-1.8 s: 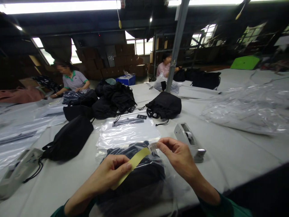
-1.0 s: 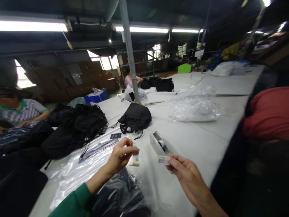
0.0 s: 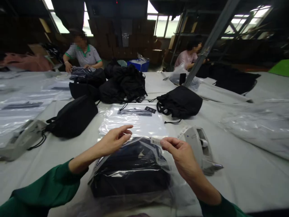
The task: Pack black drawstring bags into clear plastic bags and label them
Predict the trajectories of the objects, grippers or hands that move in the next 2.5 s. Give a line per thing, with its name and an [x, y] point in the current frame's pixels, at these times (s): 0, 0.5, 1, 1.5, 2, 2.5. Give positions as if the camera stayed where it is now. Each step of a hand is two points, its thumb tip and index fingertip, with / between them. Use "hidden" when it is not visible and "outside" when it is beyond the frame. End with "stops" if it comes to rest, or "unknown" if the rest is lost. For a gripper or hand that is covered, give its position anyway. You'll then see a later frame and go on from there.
white barcode sticker: [155, 142] [133, 138] [133, 141] [133, 145] [135, 145] [134, 142]
left hand: [133, 138]/[135, 131] [126, 158]/[136, 150] [119, 172]/[133, 153] [119, 170]/[133, 151] [124, 162]/[135, 144] [123, 163]/[134, 143]
right hand: [159, 141]/[160, 142] [137, 135]/[141, 136] [137, 139]/[143, 139] [138, 142]/[141, 142] [140, 144]/[142, 143] [138, 142]/[135, 137]

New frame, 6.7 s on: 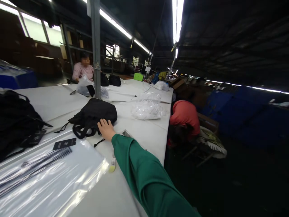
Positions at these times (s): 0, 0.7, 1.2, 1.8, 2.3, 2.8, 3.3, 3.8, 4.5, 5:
black drawstring bag: [96, 116] [82, 112] [77, 167] outside outside hidden hidden hidden hidden hidden
right hand: [96, 134]/[95, 127] [84, 84]/[88, 90] unknown

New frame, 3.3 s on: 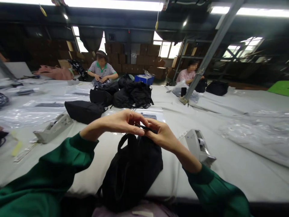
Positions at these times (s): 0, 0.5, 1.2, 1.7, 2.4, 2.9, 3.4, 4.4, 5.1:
black drawstring bag: [133, 170] [140, 171] [142, 176] [132, 167] [138, 153] [132, 149] [128, 146] [136, 147] [136, 153]
left hand: [143, 133]/[148, 128] [132, 123]/[129, 123] [154, 128]/[158, 115] [116, 158]/[121, 152] [130, 128]/[132, 125] [128, 158]/[132, 157] [122, 162]/[133, 152] [129, 148]/[137, 131] [120, 129]/[115, 132]
right hand: [144, 130]/[140, 122] [148, 128]/[142, 121] [178, 155]/[174, 153] [154, 166]/[148, 157] [148, 142]/[147, 135] [157, 147]/[154, 143] [144, 144]/[140, 140] [142, 143]/[136, 138] unknown

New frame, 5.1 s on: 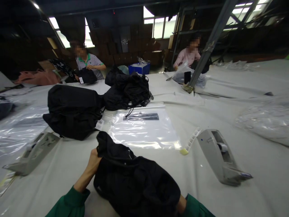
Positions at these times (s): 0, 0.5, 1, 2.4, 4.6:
black drawstring bag: [135, 181] [131, 203] [145, 208] [152, 199] [149, 182]
left hand: [110, 148]/[104, 153] [118, 155]/[113, 162] [123, 170]/[118, 180] [144, 168]/[140, 172] [138, 139]/[137, 138]

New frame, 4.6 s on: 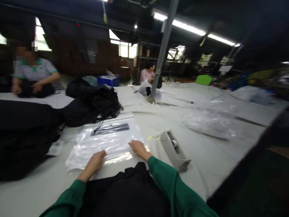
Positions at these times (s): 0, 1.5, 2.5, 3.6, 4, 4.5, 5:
black drawstring bag: [124, 196] [124, 196] [124, 196] outside [112, 206] stops
clear plastic bag: [106, 143] [105, 142] [106, 144] [103, 149] [105, 147] [104, 144] [106, 167]
left hand: [107, 153]/[105, 152] [86, 151]/[87, 150] unknown
right hand: [127, 145]/[129, 146] [132, 141]/[130, 141] [142, 140]/[146, 144] [139, 167]/[138, 174] [143, 158]/[146, 171] [135, 156]/[139, 163] [155, 184]/[150, 181]

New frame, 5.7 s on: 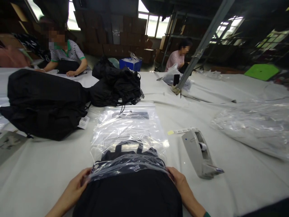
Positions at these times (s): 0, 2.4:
black drawstring bag: [129, 187] [130, 198]
left hand: [92, 178]/[94, 172] [125, 160]/[124, 158]
right hand: [166, 173]/[163, 171] [132, 161]/[132, 164]

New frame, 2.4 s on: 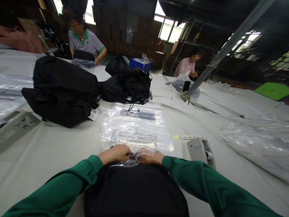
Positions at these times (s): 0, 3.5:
black drawstring bag: [135, 192] [136, 152]
clear plastic bag: [135, 140] [139, 149]
left hand: [133, 156]/[131, 154] [108, 186]/[106, 181]
right hand: [138, 158]/[137, 160] [175, 185]/[169, 178]

